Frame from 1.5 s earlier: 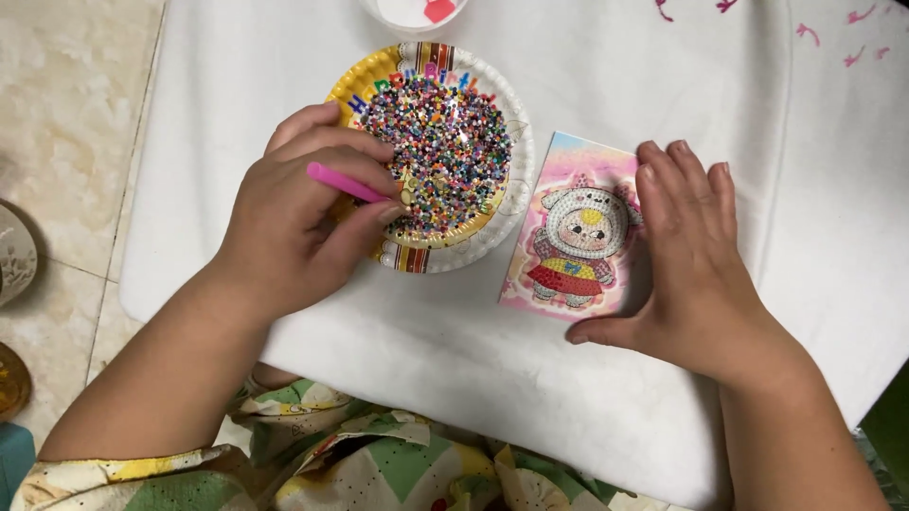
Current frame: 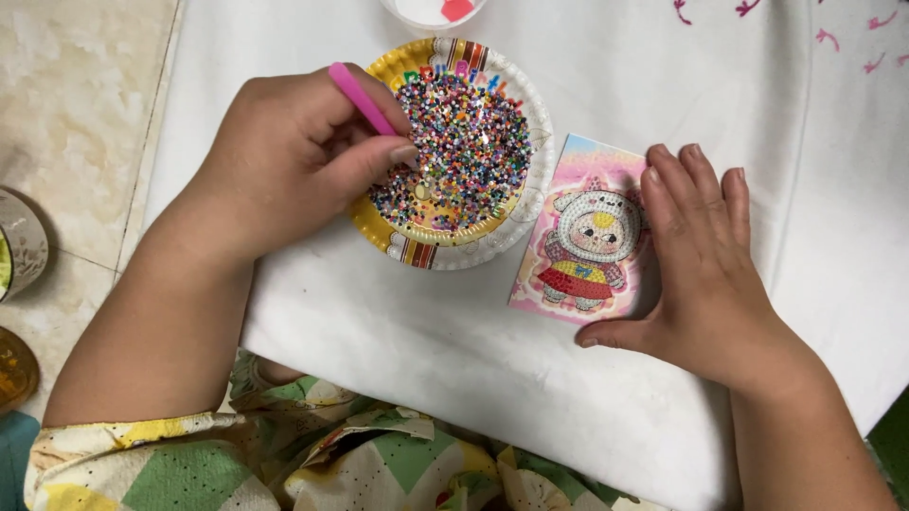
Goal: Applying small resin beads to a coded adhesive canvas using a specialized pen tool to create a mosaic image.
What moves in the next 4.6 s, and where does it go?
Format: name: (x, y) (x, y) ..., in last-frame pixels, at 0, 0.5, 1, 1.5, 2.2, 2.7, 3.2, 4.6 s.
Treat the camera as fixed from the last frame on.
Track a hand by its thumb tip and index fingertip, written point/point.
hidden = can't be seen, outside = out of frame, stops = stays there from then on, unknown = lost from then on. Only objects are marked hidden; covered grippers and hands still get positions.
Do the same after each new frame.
pink diamond painting pen: (369, 109) (375, 105) (411, 126) (417, 136) (511, 258) (567, 276) (566, 276) (345, 165)
left hand: (407, 147)/(400, 134) (411, 145)/(406, 132) (445, 165)/(435, 146) (448, 167)/(437, 156) (549, 288)/(554, 263) (589, 290)/(589, 272) (587, 285)/(586, 272) (381, 172)/(379, 168)

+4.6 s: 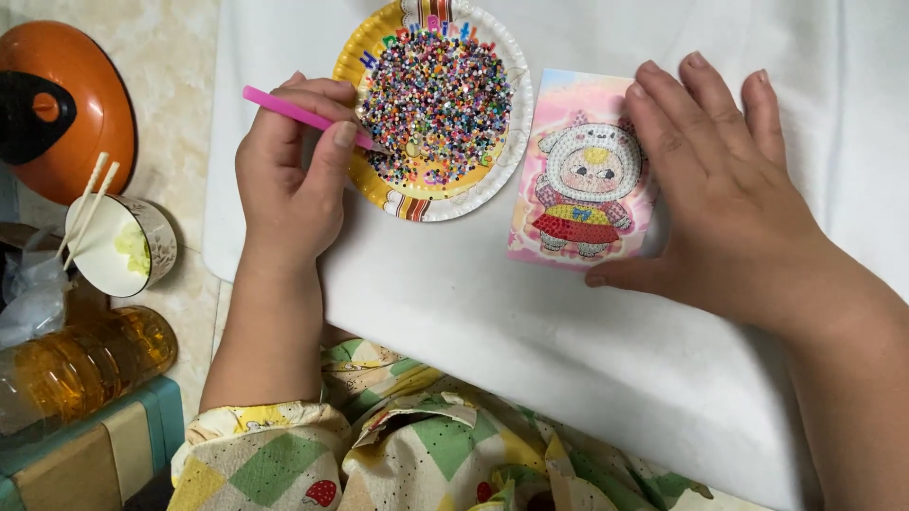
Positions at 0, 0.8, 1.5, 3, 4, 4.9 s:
pink diamond painting pen: (313, 119) (274, 70) (294, 51) (374, 42) (405, 39) (420, 52)
pink cartoon diamond painting card: (585, 168) (580, 167) (621, 205) (584, 149) stops
left hand: (345, 123)/(347, 121) (306, 77)/(303, 74) (318, 52)/(318, 52) (396, 53)/(397, 40) (428, 47)/(429, 41) (438, 66)/(441, 58)
right hand: (601, 290)/(635, 98) (569, 267)/(650, 119) (586, 290)/(706, 202) (599, 245)/(649, 89) stops

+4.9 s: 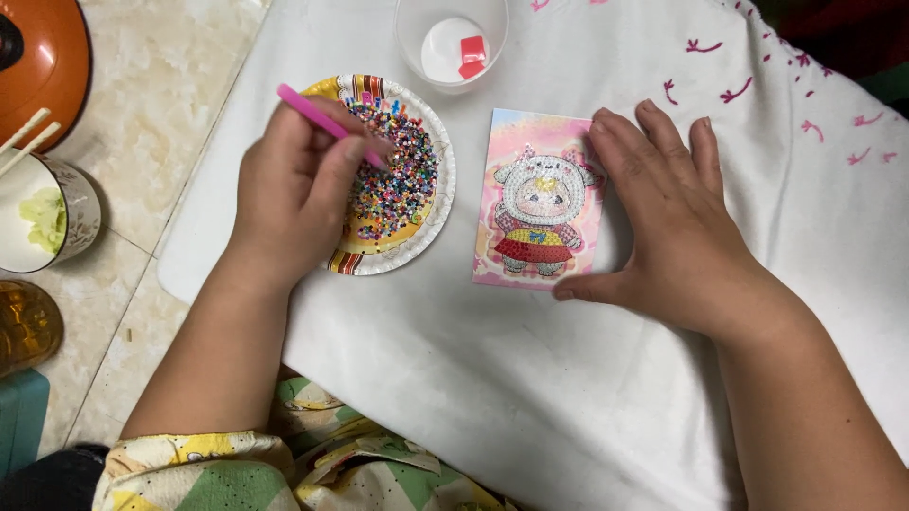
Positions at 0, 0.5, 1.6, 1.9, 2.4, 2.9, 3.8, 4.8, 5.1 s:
pink diamond painting pen: (331, 126) (240, 102) (244, 117) (244, 112) (270, 120) (295, 133) (265, 120) (302, 133) (301, 132)
left hand: (352, 138)/(355, 129) (275, 99)/(266, 97) (275, 116)/(267, 111) (277, 111)/(270, 112) (298, 123)/(293, 118) (327, 141)/(319, 136) (291, 127)/(292, 120) (331, 137)/(323, 132) (331, 137)/(323, 132)

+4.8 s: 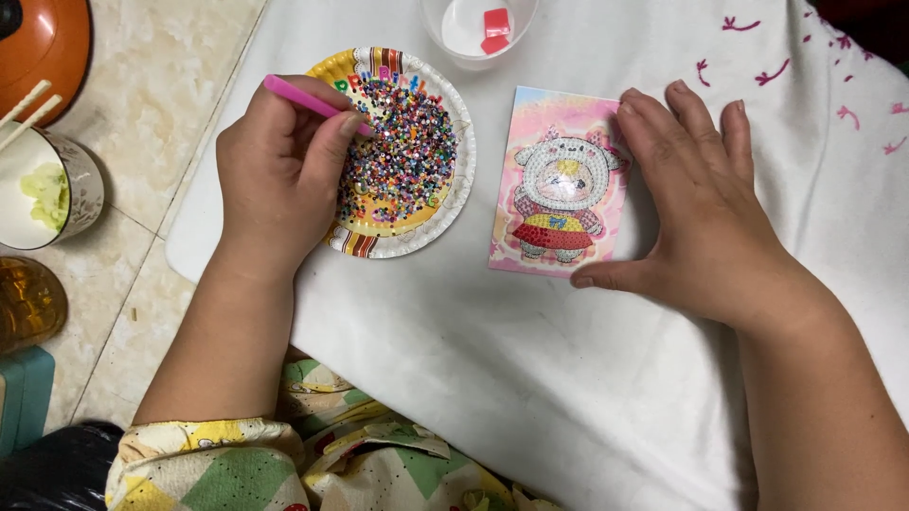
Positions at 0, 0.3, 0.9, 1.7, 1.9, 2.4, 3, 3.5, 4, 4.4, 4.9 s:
pink diamond painting pen: (320, 106) (318, 106) (440, 190) (519, 214) (519, 216) (235, 86) (293, 103) (316, 116) (308, 111) (309, 112) (516, 198)
left hand: (349, 112)/(341, 106) (349, 111)/(341, 106) (483, 205)/(480, 186) (541, 227)/(542, 210) (539, 230)/(545, 214) (283, 91)/(266, 78) (317, 104)/(314, 106) (336, 125)/(336, 122) (345, 125)/(333, 111) (344, 123)/(331, 111) (543, 222)/(544, 203)

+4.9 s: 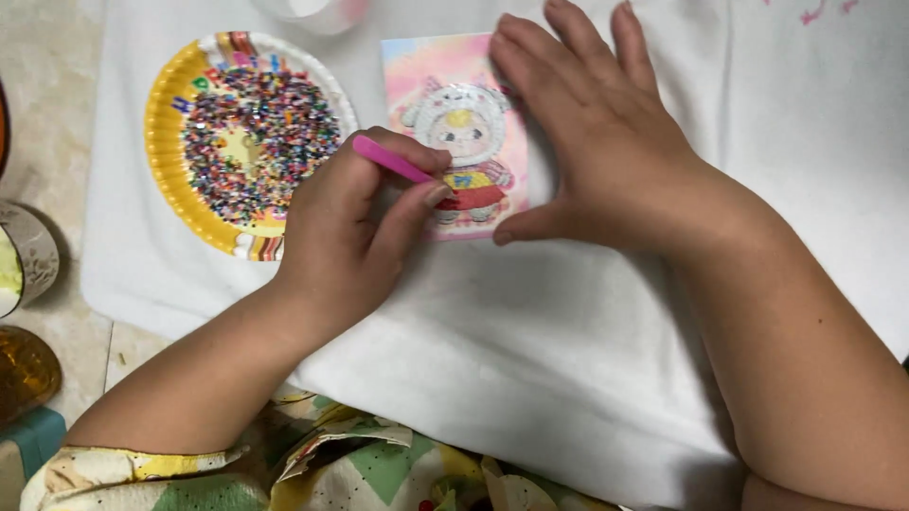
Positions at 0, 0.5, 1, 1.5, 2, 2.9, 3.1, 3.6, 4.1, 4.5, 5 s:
pink diamond painting pen: (398, 163) (413, 170) (382, 164) (55, 125) (142, 135) (122, 131) (124, 130) (151, 126) (120, 127) (146, 130) (173, 142)
left hand: (434, 184)/(432, 162) (444, 184)/(439, 167) (420, 172)/(422, 156) (106, 115)/(83, 109) (188, 134)/(175, 130) (171, 123)/(157, 119) (170, 120)/(159, 116) (199, 118)/(183, 113) (162, 126)/(154, 123) (191, 131)/(179, 132) (229, 145)/(206, 134)

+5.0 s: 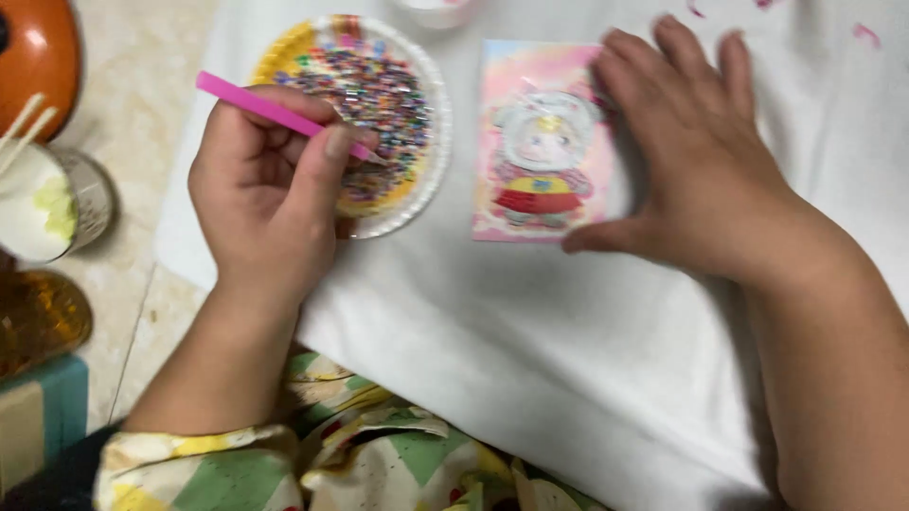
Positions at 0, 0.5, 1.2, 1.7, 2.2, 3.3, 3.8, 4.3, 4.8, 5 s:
pink diamond painting pen: (288, 118) (512, 151) (524, 166) (240, 81) (248, 71) (279, 97) (306, 101) (286, 94) (453, 195) (496, 193)
left hand: (337, 127)/(318, 114) (541, 181)/(534, 169) (544, 184)/(534, 174) (279, 77)/(285, 105) (239, 35)/(286, 69) (305, 94)/(314, 103) (335, 102)/(342, 118) (309, 91)/(320, 103) (480, 203)/(491, 192) (522, 206)/(525, 190)

